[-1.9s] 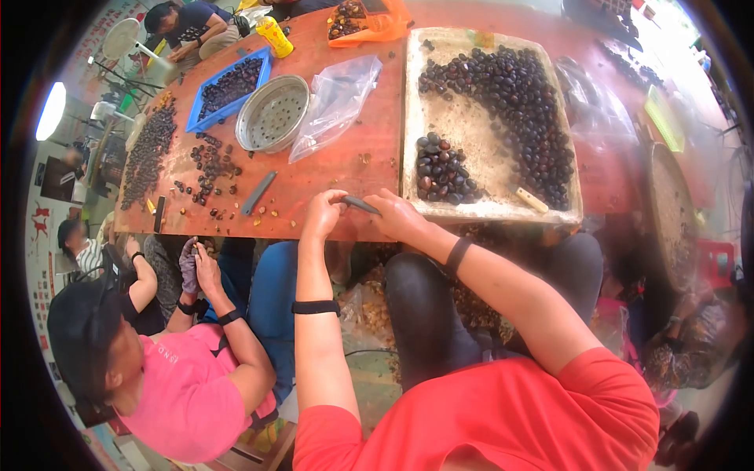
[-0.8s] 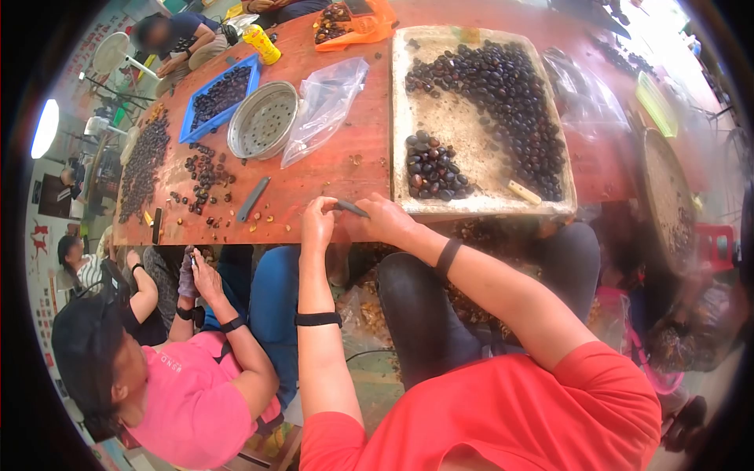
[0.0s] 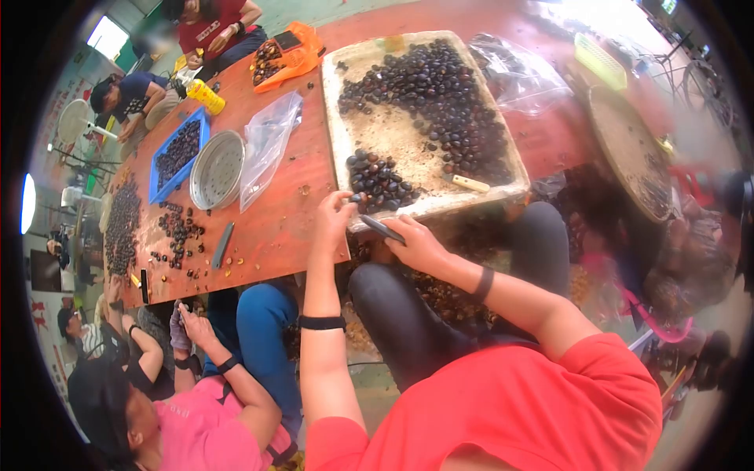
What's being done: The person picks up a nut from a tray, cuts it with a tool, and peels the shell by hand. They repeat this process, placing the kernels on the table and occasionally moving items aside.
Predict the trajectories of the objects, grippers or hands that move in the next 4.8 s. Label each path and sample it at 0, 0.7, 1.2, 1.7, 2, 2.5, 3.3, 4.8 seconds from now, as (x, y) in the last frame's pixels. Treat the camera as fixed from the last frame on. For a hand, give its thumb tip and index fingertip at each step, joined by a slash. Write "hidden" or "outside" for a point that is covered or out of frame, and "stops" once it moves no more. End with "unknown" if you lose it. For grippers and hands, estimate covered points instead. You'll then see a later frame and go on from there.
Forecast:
dark grey cutting knife: (382, 230) (400, 227) (333, 234) (316, 235) (325, 238) (318, 238) (344, 242) (559, 162)
dark oval nut: hidden (319, 223) (305, 239) (299, 237) (306, 237) (304, 240) (308, 236) hidden
left hand: (353, 206)/(349, 197) (307, 213)/(314, 208) (304, 242)/(302, 230) (302, 240)/(302, 229) (303, 241)/(302, 229) (305, 246)/(302, 235) (305, 241)/(301, 233) (478, 126)/(471, 116)
right hand: (390, 241)/(381, 223) (407, 239)/(402, 221) (343, 241)/(334, 227) (322, 253)/(322, 232) (337, 248)/(332, 236) (321, 250)/(328, 239) (358, 248)/(350, 237) (558, 176)/(555, 158)

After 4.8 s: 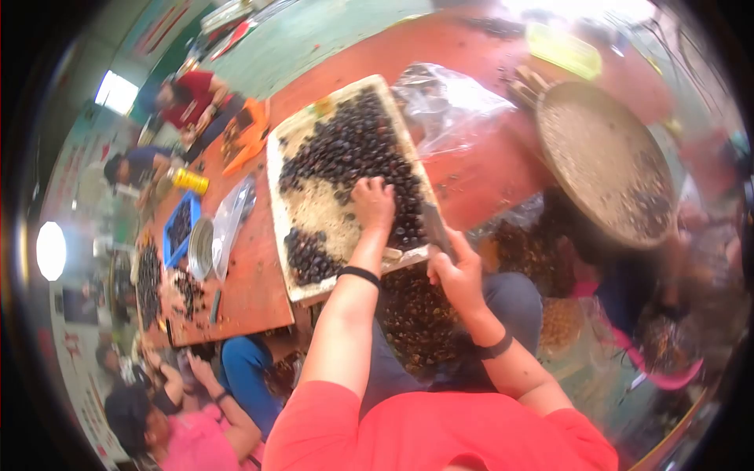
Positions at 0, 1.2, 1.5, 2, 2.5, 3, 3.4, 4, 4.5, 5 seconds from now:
dark grey cutting knife: (437, 231) (445, 227) (433, 230) (422, 234) (416, 238) (404, 230) (332, 277) (261, 304) (259, 301) (267, 302)
handful of dark nuts: (373, 188) (353, 196) (340, 209) (349, 209) (350, 212) (344, 208) (272, 272) hidden hidden hidden
left hand: (390, 186)/(380, 178) (347, 183)/(347, 179) (332, 200)/(333, 190) (340, 195)/(346, 193) (347, 199)/(349, 188) (336, 189)/(346, 183) (261, 256)/(269, 251) (258, 298)/(256, 290) stops
right hand: (432, 250)/(433, 226) (439, 247)/(439, 224) (429, 252)/(428, 228) (418, 254)/(420, 232) (416, 256)/(421, 232) (410, 261)/(410, 241) (334, 293)/(332, 275) (268, 310)/(259, 296) (263, 307)/(257, 294) (278, 306)/(272, 298)

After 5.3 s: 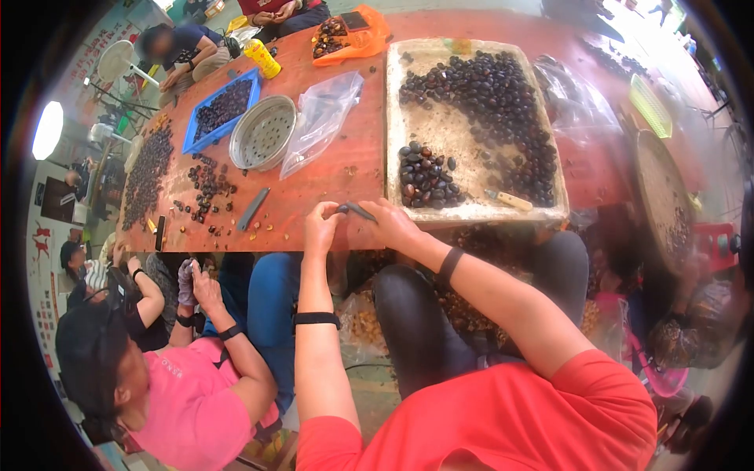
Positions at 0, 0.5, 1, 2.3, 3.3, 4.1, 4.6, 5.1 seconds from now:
dark grey cutting knife: (360, 212) (355, 214) (385, 227) (399, 223) (355, 214) (356, 214) (358, 212) (407, 234)
dark oval nut: (343, 208) (337, 211) (359, 199) hidden hidden hidden hidden hidden
dark oval nut: hidden hidden hidden (335, 221) (337, 211) (340, 210) (342, 206) (394, 183)
left hand: (341, 215)/(337, 207) (342, 215)/(338, 204) (358, 204)/(354, 195) (331, 210)/(335, 201) (341, 218)/(337, 203) (341, 214)/(344, 201) (342, 212)/(343, 200) (395, 189)/(393, 175)
right hand: (364, 224)/(361, 208) (357, 226)/(359, 210) (396, 235)/(387, 222) (405, 235)/(399, 218) (364, 220)/(357, 210) (366, 223)/(360, 210) (375, 223)/(365, 209) (415, 246)/(410, 227)

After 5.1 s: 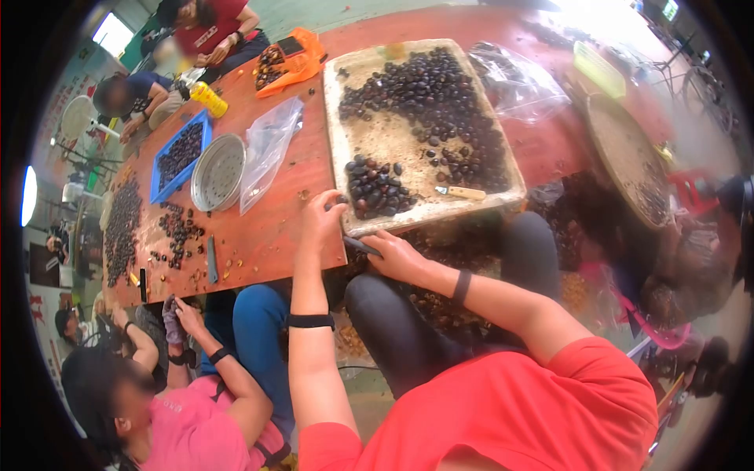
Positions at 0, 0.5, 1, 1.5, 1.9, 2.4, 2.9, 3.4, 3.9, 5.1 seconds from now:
dark grey cutting knife: (362, 246) (402, 247) (358, 238) (320, 234) (319, 237) (314, 235) (318, 238) (318, 236) (316, 240) (483, 174)
dark oval nut: hidden hidden (302, 225) (304, 235) (302, 235) (303, 233) (304, 233) (303, 233) (302, 232) (439, 170)
left hand: (343, 205)/(340, 192) (350, 182)/(354, 187) (302, 229)/(298, 216) (307, 241)/(301, 229) (306, 241)/(300, 230) (300, 235)/(301, 222) (304, 238)/(305, 226) (300, 236)/(304, 222) (301, 235)/(304, 224) (440, 175)/(435, 163)
right hand: (372, 256)/(364, 239) (413, 257)/(404, 238) (366, 248)/(359, 234) (327, 241)/(322, 234) (329, 243)/(320, 236) (314, 246)/(317, 233) (324, 250)/(328, 239) (321, 244)/(322, 239) (323, 248)/(325, 240) (484, 188)/(478, 174)

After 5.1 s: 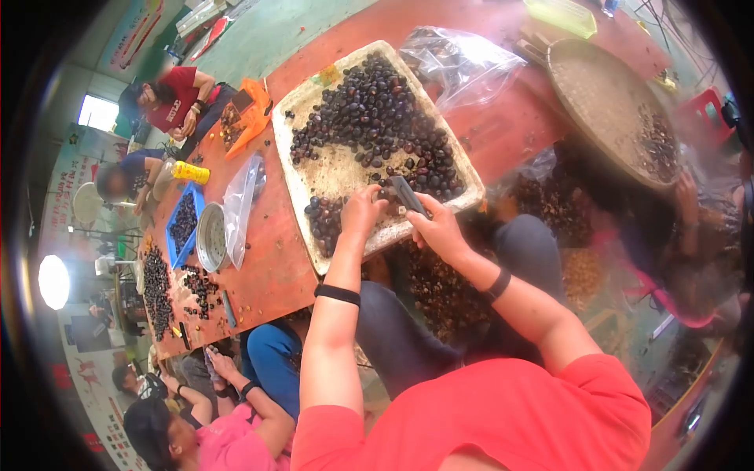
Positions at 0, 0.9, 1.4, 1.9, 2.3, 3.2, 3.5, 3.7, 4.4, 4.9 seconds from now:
dark grey cutting knife: (409, 197) (311, 283) (292, 279) (298, 280) (291, 281) (325, 281) (362, 285) (366, 282) (300, 282) (292, 282)
dark oval nut: hidden (291, 273) (287, 275) (289, 274) (286, 278) (301, 249) (354, 227) hidden hidden hidden
left hand: (383, 200)/(377, 188) (291, 278)/(290, 268) (289, 282)/(286, 269) (290, 279)/(288, 270) (291, 282)/(286, 274) (302, 257)/(297, 246) (351, 234)/(355, 221) (333, 233)/(336, 216) (286, 285)/(281, 273) (288, 285)/(286, 273)
right hand: (409, 213)/(406, 197) (321, 291)/(312, 281) (302, 280)/(292, 271) (313, 282)/(307, 276) (300, 286)/(296, 279) (335, 287)/(327, 275) (375, 292)/(366, 278) (378, 292)/(369, 277) (308, 289)/(299, 278) (302, 285)/(292, 277)

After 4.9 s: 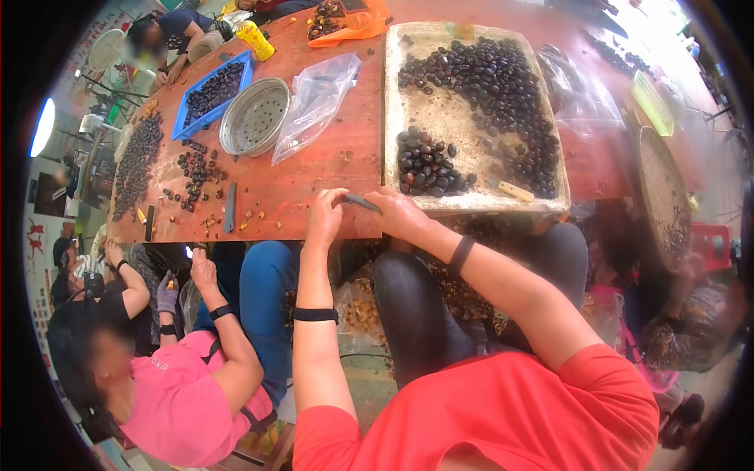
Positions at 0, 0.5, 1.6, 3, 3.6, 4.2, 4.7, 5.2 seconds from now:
dark grey cutting knife: (363, 204) (378, 214) (373, 211) (571, 196) (593, 198) (558, 192) (397, 211) (362, 205)
handful of dark nuts: hidden hidden hidden (511, 126) (505, 134) (457, 128) (344, 202) (341, 200)
left hand: (340, 206)/(344, 191) (346, 202)/(347, 188) (349, 199)/(348, 187) (520, 137)/(512, 119) (510, 116)/(506, 118) (456, 115)/(460, 105) (345, 204)/(344, 192) (344, 204)/(345, 193)
right hand: (375, 212)/(365, 197) (387, 223)/(380, 210) (386, 223)/(379, 211) (569, 209)/(575, 185) (587, 212)/(598, 187) (557, 212)/(559, 190) (406, 223)/(398, 204) (374, 214)/(364, 201)

